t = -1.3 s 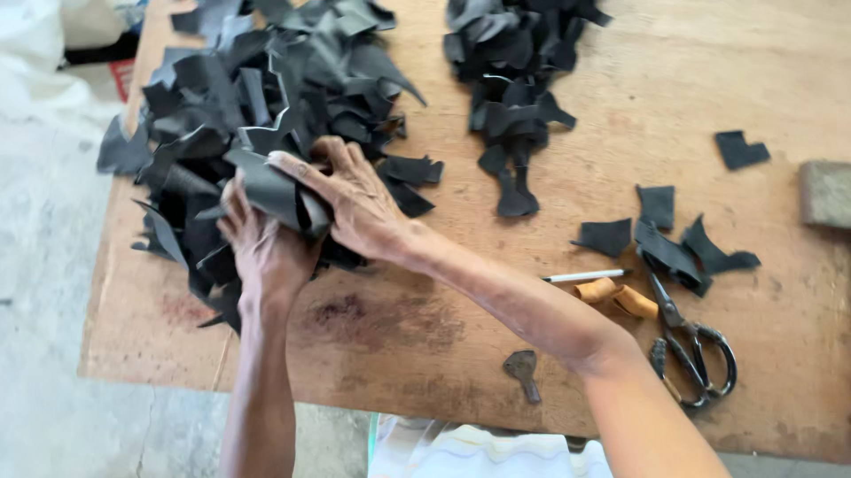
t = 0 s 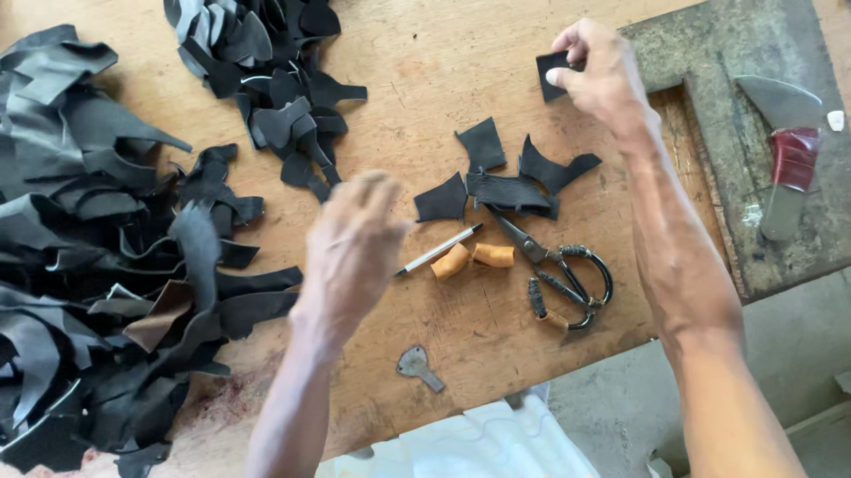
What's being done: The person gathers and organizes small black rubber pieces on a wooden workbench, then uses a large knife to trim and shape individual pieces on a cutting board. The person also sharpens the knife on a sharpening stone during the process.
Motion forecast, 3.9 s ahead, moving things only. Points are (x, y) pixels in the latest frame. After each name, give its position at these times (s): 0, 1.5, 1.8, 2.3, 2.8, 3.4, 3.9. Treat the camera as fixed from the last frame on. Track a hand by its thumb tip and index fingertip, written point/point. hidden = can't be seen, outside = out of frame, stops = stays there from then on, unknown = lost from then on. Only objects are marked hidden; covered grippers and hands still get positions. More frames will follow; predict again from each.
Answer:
large pile of black rubber offcuts: (106, 259) (106, 259) (95, 275) (77, 277) (82, 267) stops
notched square black rubber scrap: (556, 74) (341, 258) hidden hidden hidden hidden hidden
handful of black rubber scraps: (505, 179) (354, 232) (240, 276) (185, 250) (198, 261) stops
black-handled scissors: (548, 263) (548, 263) (548, 263) (548, 263) (548, 263) (543, 260) (431, 308)
white pen: (439, 250) (439, 250) (439, 250) (439, 250) (439, 250) (428, 253) (266, 260)
tan leather finger guards: (472, 258) (472, 258) (472, 258) (472, 258) (472, 258) (447, 258) (293, 259)
left hand: (407, 222)/(391, 181) (291, 238)/(302, 208) (286, 342)/(252, 294) (245, 325)/(198, 281) (442, 300)/(437, 259) (425, 252)/(435, 245) (274, 278)/(273, 255)
right hand: (530, 77)/(543, 39) (356, 253)/(346, 207) (262, 326)/(222, 252) (181, 315)/(129, 240) (499, 281)/(504, 242) (554, 290)/(576, 244) (459, 334)/(458, 286)

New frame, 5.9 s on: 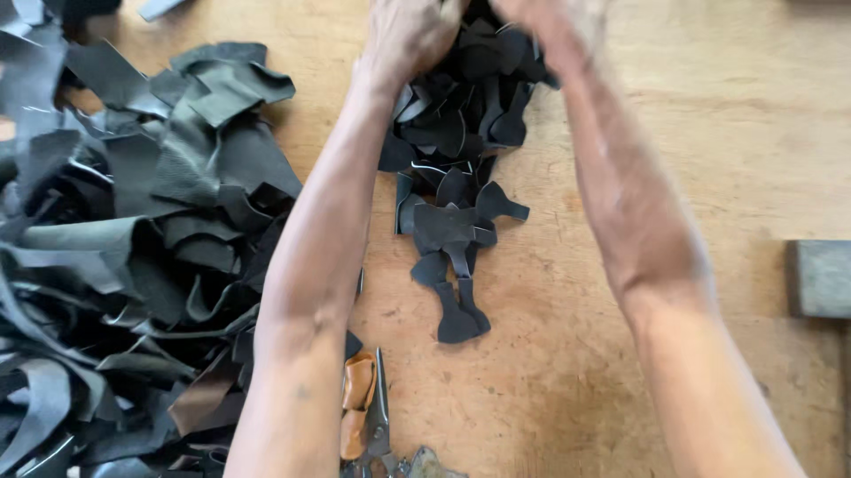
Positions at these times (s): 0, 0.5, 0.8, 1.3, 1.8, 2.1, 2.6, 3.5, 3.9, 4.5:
pile of small cut black rubber pieces: hidden hidden (595, 262) (605, 264) (692, 269) (716, 292) (693, 298) (667, 297) stops
small key-shaped metal template: (428, 465) (428, 465) (428, 465) (428, 465) (428, 465) (428, 465) (428, 465) (423, 469) (437, 442) (435, 388)

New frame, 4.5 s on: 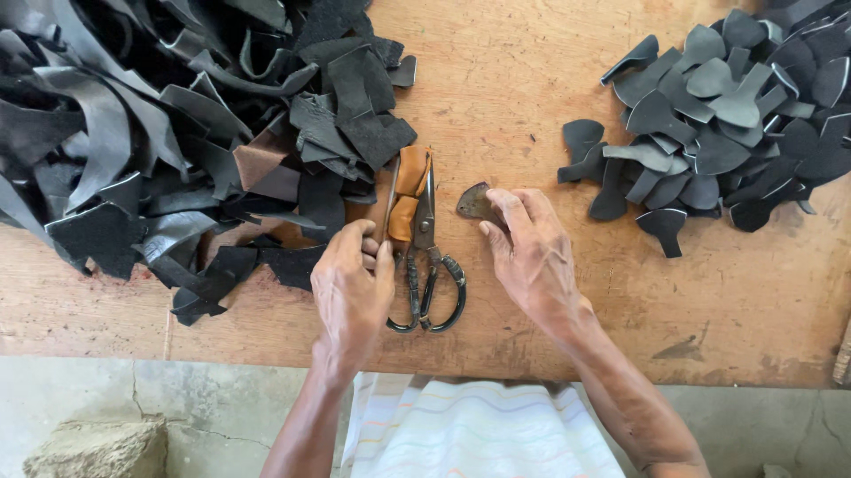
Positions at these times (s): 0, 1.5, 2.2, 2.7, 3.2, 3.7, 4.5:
white pen: (392, 197) (461, 193) (456, 192) (460, 196) (562, 216) (582, 239) (585, 231)
small key-shaped metal template: (476, 203) (460, 197) (460, 197) (466, 199) (537, 227) (545, 246) (545, 242)
left hand: (387, 247)/(371, 225) (436, 297)/(415, 254) (401, 289)/(374, 253) (386, 302)/(360, 263) (361, 322)/(337, 279) (357, 337)/(332, 297) (363, 342)/(339, 301)
right hand: (484, 226)/(492, 192) (466, 219)/(486, 217) (449, 227)/(470, 175) (449, 221)/(476, 181) (532, 231)/(543, 225) (546, 258)/(558, 253) (547, 253)/(559, 245)

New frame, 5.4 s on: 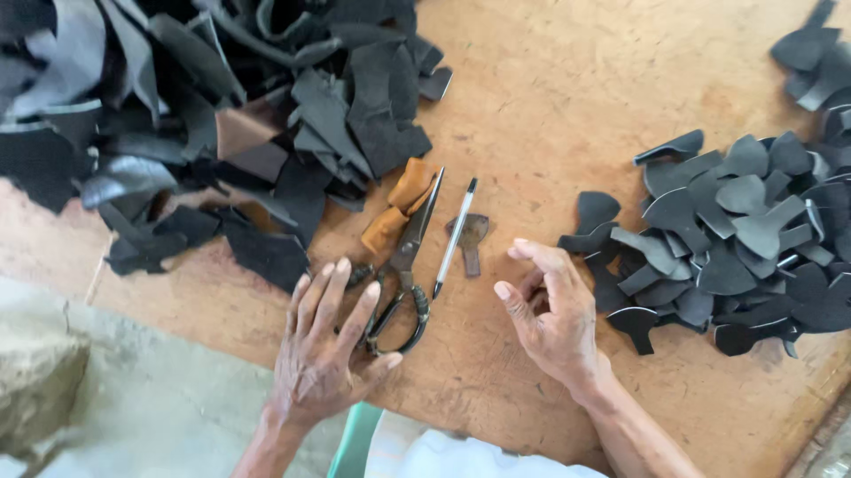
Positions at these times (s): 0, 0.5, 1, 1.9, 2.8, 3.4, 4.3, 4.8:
pile of small cut black rubber pieces: (738, 239) (738, 239) (738, 239) (738, 239) (738, 239) (738, 239) (729, 207) (786, 229)
left hand: (393, 356)/(366, 286) (491, 345)/(479, 297) (580, 336)/(577, 234) (638, 212)/(596, 164) (692, 219)/(634, 161) (656, 201)/(631, 154) (636, 360)/(627, 262) (722, 213)/(694, 151)
right hand: (498, 285)/(521, 245) (664, 317)/(683, 301) outside outside outside outside outside unknown

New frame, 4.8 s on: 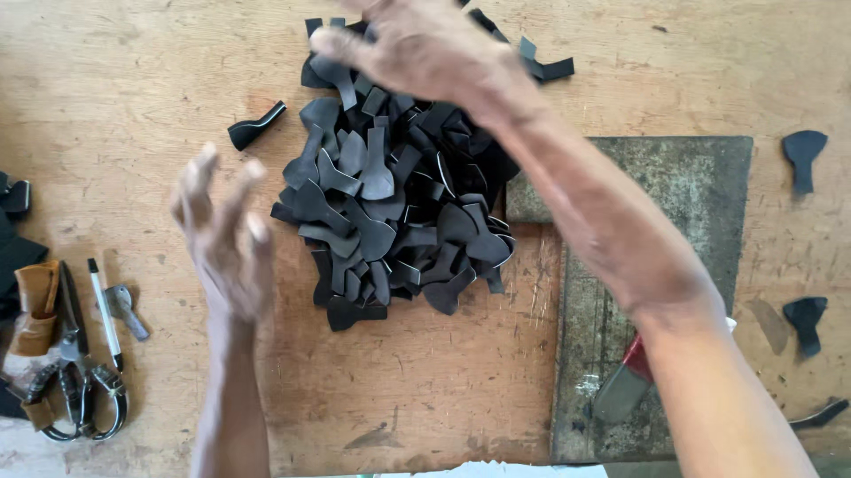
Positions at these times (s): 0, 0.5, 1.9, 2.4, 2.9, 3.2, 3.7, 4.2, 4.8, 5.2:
pile of small cut black rubber pieces: (401, 181) (405, 193) (388, 268) (382, 256) stops
paddle-shaped black rubber piece: (802, 155) (802, 155) (809, 150) (776, 179) (804, 191) (780, 191) (640, 169) stops
paddle-shaped black rubber piece: outside outside outside outside (798, 164) (759, 198) (665, 185) (668, 196) stops
left hand: (272, 207)/(266, 155) (396, 33)/outside (416, 106)/(408, 99) (364, 168)/(351, 125) (512, 244)/(525, 204) (489, 255)/(501, 220) (432, 317)/(428, 297) (204, 229)/(191, 204) (268, 235)/(244, 206) (281, 221)/(251, 195)

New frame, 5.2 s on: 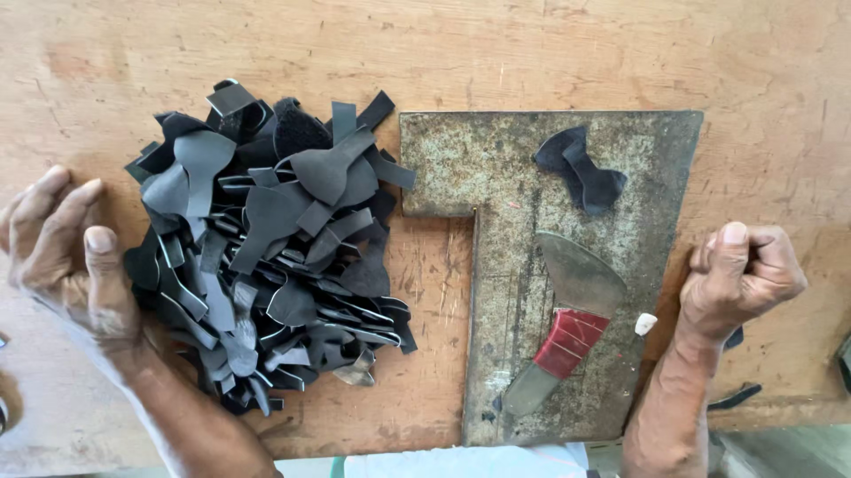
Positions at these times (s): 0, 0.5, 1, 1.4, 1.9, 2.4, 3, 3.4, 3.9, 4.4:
pile of small cut black rubber pieces: (266, 246) (266, 246) (266, 246) (301, 236) (293, 256) (309, 297) (283, 283) stops
thin curved black rubber strip: (735, 397) (735, 397) (735, 397) (735, 397) (735, 397) (735, 397) (735, 397) (735, 397) (735, 397) (723, 431)
left hand: (111, 229)/(94, 184) (130, 214)/(113, 173) (135, 218)/(117, 171) (157, 213)/(159, 169) (204, 237)/(157, 146) (180, 231)/(189, 191) (454, 407)/(455, 391) (616, 384)/(645, 361) (682, 311)/(707, 263) (662, 325)/(698, 282)
right hand: (740, 220)/(721, 260) (746, 217)/(732, 255) (723, 204)/(709, 234) (714, 250)/(681, 234) (182, 212)/(167, 98) (265, 283)/(257, 179) (624, 373)/(647, 349) (653, 360)/(717, 328) (696, 396)/(746, 361) (690, 424)/(707, 402)

